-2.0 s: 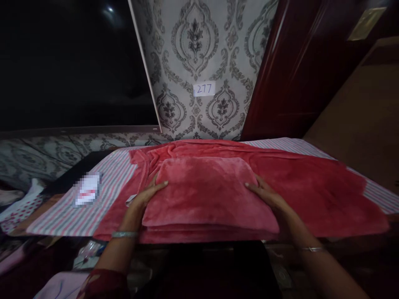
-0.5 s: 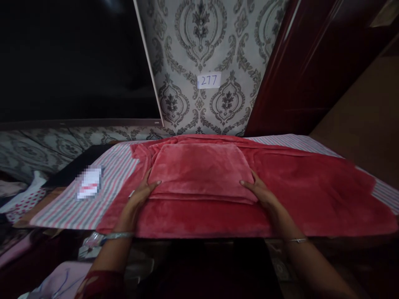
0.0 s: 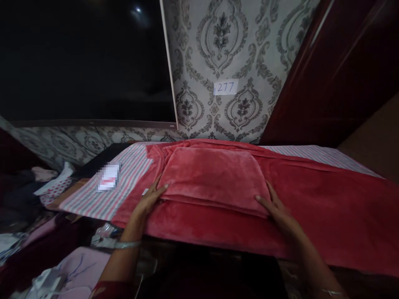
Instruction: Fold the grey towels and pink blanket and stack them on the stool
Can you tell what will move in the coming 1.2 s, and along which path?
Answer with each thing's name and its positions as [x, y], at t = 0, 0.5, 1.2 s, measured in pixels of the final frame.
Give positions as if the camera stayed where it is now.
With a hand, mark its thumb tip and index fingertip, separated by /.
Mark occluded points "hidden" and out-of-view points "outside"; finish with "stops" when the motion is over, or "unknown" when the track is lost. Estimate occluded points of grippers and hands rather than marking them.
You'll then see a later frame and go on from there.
large coral-red fleece blanket: [274, 203] [274, 203] [265, 194]
left hand: [169, 184]/[162, 174] [168, 190]/[161, 178] [127, 198]/[132, 190]
right hand: [256, 193]/[264, 179] [261, 196]/[264, 187] [261, 197]/[260, 192]

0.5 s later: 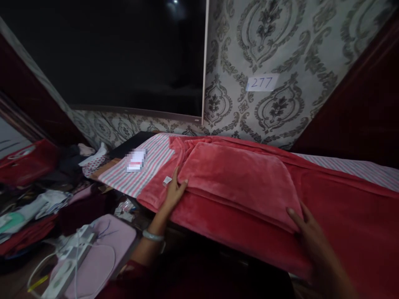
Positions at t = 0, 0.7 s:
large coral-red fleece blanket: [302, 212] [297, 203]
left hand: [188, 179]/[181, 168] [150, 180]/[154, 173]

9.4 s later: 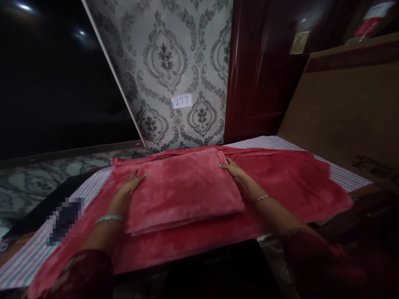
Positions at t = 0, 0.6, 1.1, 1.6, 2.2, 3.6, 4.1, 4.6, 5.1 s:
small folded pink blanket: [184, 189] [186, 191] [186, 191] [186, 191] [186, 191] [186, 185] [190, 202] [194, 208] [192, 210]
right hand: [217, 166]/[219, 157] [195, 187]/[195, 173] [196, 185]/[197, 173] [206, 175]/[208, 166] [192, 204]/[191, 187] [239, 186]/[226, 173] [219, 153]/[217, 151] [214, 163]/[216, 163] [214, 164]/[216, 159]

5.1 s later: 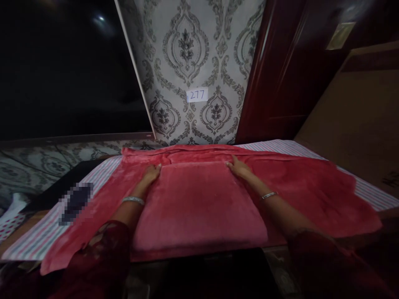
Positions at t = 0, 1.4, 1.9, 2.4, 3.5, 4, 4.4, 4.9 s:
small folded pink blanket: [198, 206] hidden [195, 135] [204, 194] stops

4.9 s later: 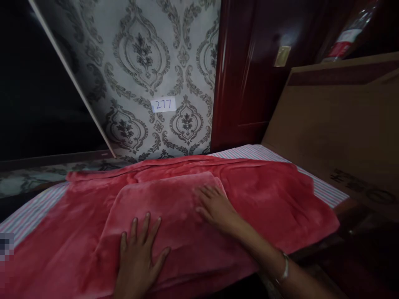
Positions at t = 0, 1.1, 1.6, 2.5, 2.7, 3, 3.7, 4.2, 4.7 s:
small folded pink blanket: [171, 226] [171, 226] [171, 226] [176, 229] [173, 231] [170, 234] [175, 217] stops
left hand: [161, 245]/[159, 220] [156, 192]/[147, 186] [155, 192]/[147, 186] [126, 220]/[117, 206] [125, 224]/[113, 210] [120, 230]/[113, 204] [124, 225]/[119, 210] [166, 196]/[170, 185] [177, 198]/[182, 185]
right hand: [195, 208]/[191, 192] [203, 174]/[206, 176] [200, 175]/[204, 168] [217, 207]/[221, 192] [217, 209]/[222, 194] [217, 210]/[220, 190] [219, 199]/[219, 188] [159, 242]/[152, 224] [160, 250]/[152, 230]

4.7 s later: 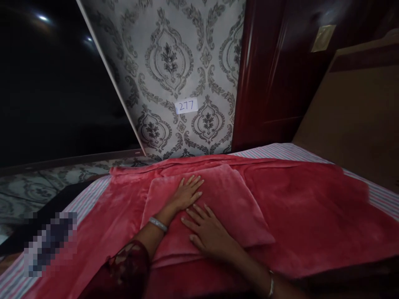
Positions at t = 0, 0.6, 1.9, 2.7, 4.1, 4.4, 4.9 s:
left hand: [201, 193]/[204, 182] [202, 192]/[204, 181] [220, 183]/[225, 173] [194, 190]/[198, 180] [179, 188]/[179, 177] [216, 185]/[219, 174] [217, 187]/[219, 174]
right hand: [188, 238]/[180, 220] [198, 251]/[187, 232] [224, 221]/[216, 207] [182, 250]/[171, 231] [170, 267]/[157, 251] [208, 241]/[197, 222] [209, 244]/[197, 223]

